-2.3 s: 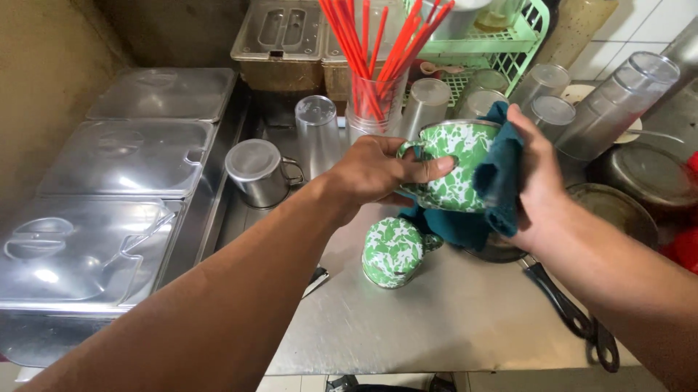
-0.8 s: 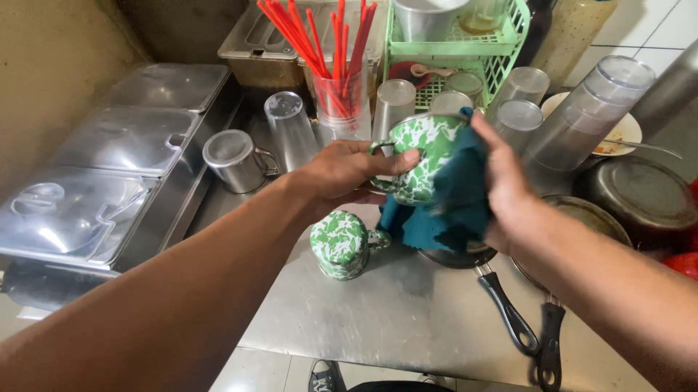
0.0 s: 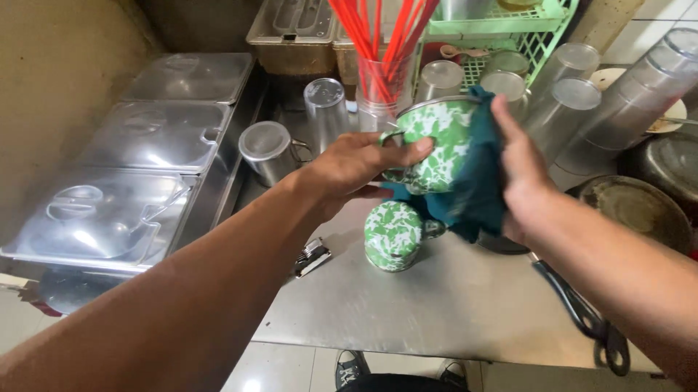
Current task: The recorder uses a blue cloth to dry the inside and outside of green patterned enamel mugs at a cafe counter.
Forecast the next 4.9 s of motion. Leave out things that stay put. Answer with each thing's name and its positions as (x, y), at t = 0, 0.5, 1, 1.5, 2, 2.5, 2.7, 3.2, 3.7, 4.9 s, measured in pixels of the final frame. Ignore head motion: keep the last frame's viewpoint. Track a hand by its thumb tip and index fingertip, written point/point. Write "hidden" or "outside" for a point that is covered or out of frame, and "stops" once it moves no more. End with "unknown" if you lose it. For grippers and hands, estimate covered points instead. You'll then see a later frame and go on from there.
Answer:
large green and white marbled enamel mug: (438, 146) (400, 124) (458, 124) (455, 123) (511, 124) (525, 145) (538, 156) (476, 141) (449, 146) (486, 171)
teal blue cloth: (473, 183) (421, 168) (488, 163) (478, 166) (533, 168) (552, 185) (568, 200) (502, 185) (468, 196) (512, 211)
left hand: (423, 147)/(409, 155) (405, 137)/(394, 160) (449, 121)/(427, 141) (457, 133)/(434, 155) (515, 127)/(483, 151) (534, 146)/(501, 168) (530, 150)/(503, 168) (478, 156)/(451, 182) (451, 155)/(422, 173) (473, 170)/(438, 186)
right hand: (500, 94)/(446, 125) (446, 99)/(438, 98) (523, 74)/(465, 107) (516, 85)/(481, 119) (574, 89)/(530, 116) (588, 96)/(540, 129) (600, 102)/(530, 136) (516, 126)/(516, 123) (486, 136)/(480, 137) (553, 129)/(492, 152)

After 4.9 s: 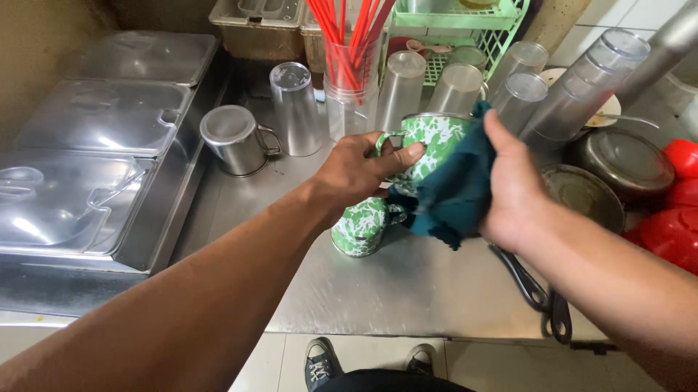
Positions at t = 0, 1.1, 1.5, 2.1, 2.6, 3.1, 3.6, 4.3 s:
large green and white marbled enamel mug: (433, 149) (469, 129) (443, 121) (433, 172) (413, 168) (423, 135) (420, 166) (477, 139)
teal blue cloth: (458, 187) (482, 172) (480, 149) (485, 218) (484, 214) (454, 192) (491, 207) (489, 193)
left hand: (421, 148)/(391, 166) (476, 139)/(432, 154) (452, 128)/(417, 130) (427, 169)/(401, 150) (410, 159)/(377, 134) (412, 162)/(388, 133) (425, 133)/(410, 134) (480, 160)/(462, 122)
right hand: (490, 109)/(440, 133) (527, 94)/(486, 117) (511, 89)/(494, 77) (468, 177)/(443, 146) (435, 163)/(428, 135) (429, 137)/(415, 129) (452, 166)/(443, 130) (485, 153)/(473, 131)

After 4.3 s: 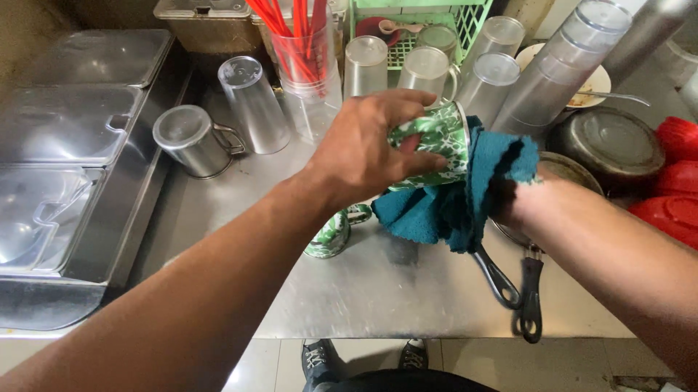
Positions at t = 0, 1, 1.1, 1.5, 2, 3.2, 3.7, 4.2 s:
large green and white marbled enamel mug: (436, 144) (456, 146) (470, 144) (451, 140) (371, 118) (362, 122) (396, 133) (412, 154)
teal blue cloth: (467, 194) (500, 196) (482, 199) (443, 196) (394, 174) (396, 183) (439, 199) (480, 189)
left hand: (440, 167)/(421, 125) (494, 62)/(469, 116) (505, 78)/(473, 102) (468, 118)/(456, 117) (334, 121)/(350, 124) (328, 187)/(312, 68) (383, 155)/(353, 86) (400, 94)/(382, 152)
right hand: (462, 151)/(449, 127) (464, 143)/(451, 106) (461, 144)/(445, 112) (453, 124)/(416, 136) (381, 124)/(358, 123) (374, 116)/(354, 116) (408, 136)/(402, 112) (435, 137)/(438, 107)

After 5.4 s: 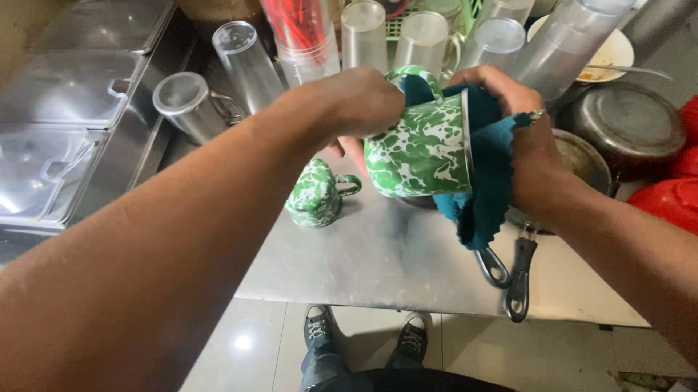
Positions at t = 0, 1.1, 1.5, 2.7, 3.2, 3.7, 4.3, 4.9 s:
large green and white marbled enamel mug: (420, 147) (389, 83) (340, 65) (395, 40) (457, 23) (485, 42) (452, 53) (354, 78)
teal blue cloth: (487, 169) (419, 137) (403, 120) (432, 97) (492, 86) (522, 113) (478, 115) (385, 127)
left hand: (393, 111)/(390, 139) (348, 112)/(346, 50) (337, 107)/(332, 60) (405, 35)/(405, 65) (449, 9)/(444, 50) (499, 42)/(454, 91) (444, 52)/(438, 91) (355, 79)/(360, 110)
right hand: (497, 86)/(450, 94) (420, 70)/(390, 70) (425, 78)/(406, 78) outside/(434, 1) outside (532, 42)/(538, 30) (516, 13)/(484, 36) (385, 46)/(383, 67)

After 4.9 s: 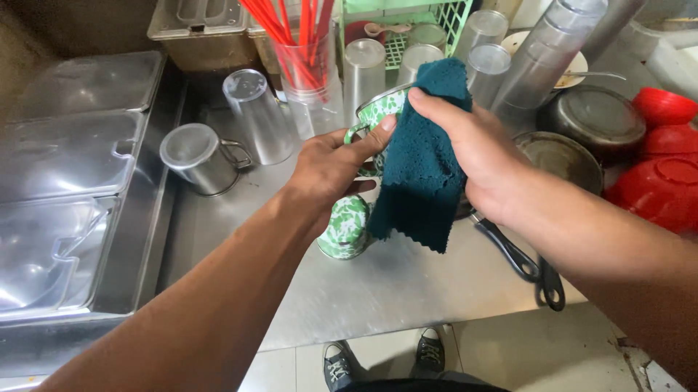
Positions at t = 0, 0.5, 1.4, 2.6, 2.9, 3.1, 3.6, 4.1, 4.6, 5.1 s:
large green and white marbled enamel mug: (382, 122) (377, 130) (470, 97) (389, 137) (381, 129) (400, 116) (364, 144) (372, 119) (406, 137) (389, 123)
teal blue cloth: (420, 163) (417, 173) (506, 169) (425, 185) (417, 176) (447, 167) (381, 193) (398, 171) (441, 182) (441, 172)
left hand: (389, 124)/(385, 149) (349, 117)/(379, 147) (440, 74)/(439, 112) (386, 134)/(361, 176) (378, 126)/(358, 156) (365, 105)/(376, 136) (355, 129)/(343, 156) (349, 106)/(340, 138) (385, 119)/(378, 165) (378, 115)/(376, 148)
right hand: (418, 94)/(406, 109) (423, 84)/(388, 109) (536, 52)/(473, 69) (432, 99)/(397, 124) (422, 90)/(388, 116) (437, 57)/(392, 90) (375, 128)/(364, 137) (380, 104)/(372, 124) (448, 97)/(407, 119) (418, 125)/(423, 113)

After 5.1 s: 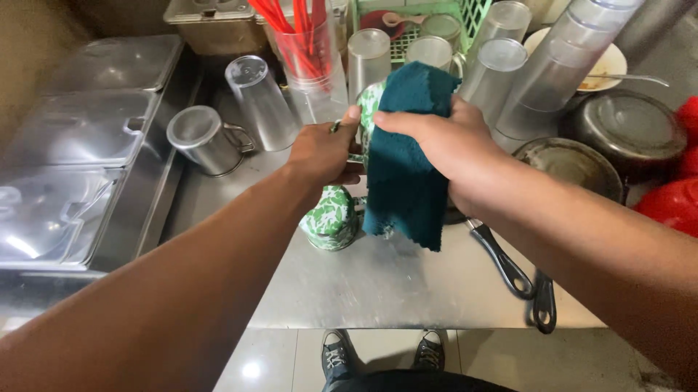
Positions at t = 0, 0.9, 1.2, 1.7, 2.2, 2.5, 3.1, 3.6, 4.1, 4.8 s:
large green and white marbled enamel mug: (372, 114) (372, 128) (358, 134) (357, 122) (344, 121) (359, 115) (381, 102) (402, 117) (446, 106) (420, 179)
teal blue cloth: (408, 163) (410, 167) (396, 173) (378, 175) (364, 168) (369, 174) (389, 167) (430, 166) (472, 174) (479, 235)
left hand: (358, 105)/(361, 139) (352, 114)/(358, 155) (346, 123)/(349, 161) (331, 111)/(333, 155) (323, 111)/(329, 150) (326, 104)/(334, 146) (348, 86)/(349, 132) (397, 102)/(373, 145) (396, 82)/(384, 138) (418, 122)/(399, 140)
right hand: (381, 115)/(395, 105) (391, 104)/(383, 124) (364, 136)/(380, 119) (374, 88)/(349, 117) (348, 99)/(346, 115) (362, 86)/(336, 114) (404, 69)/(358, 99) (421, 100)/(414, 117) (528, 45)/(442, 85) (437, 175)/(416, 170)

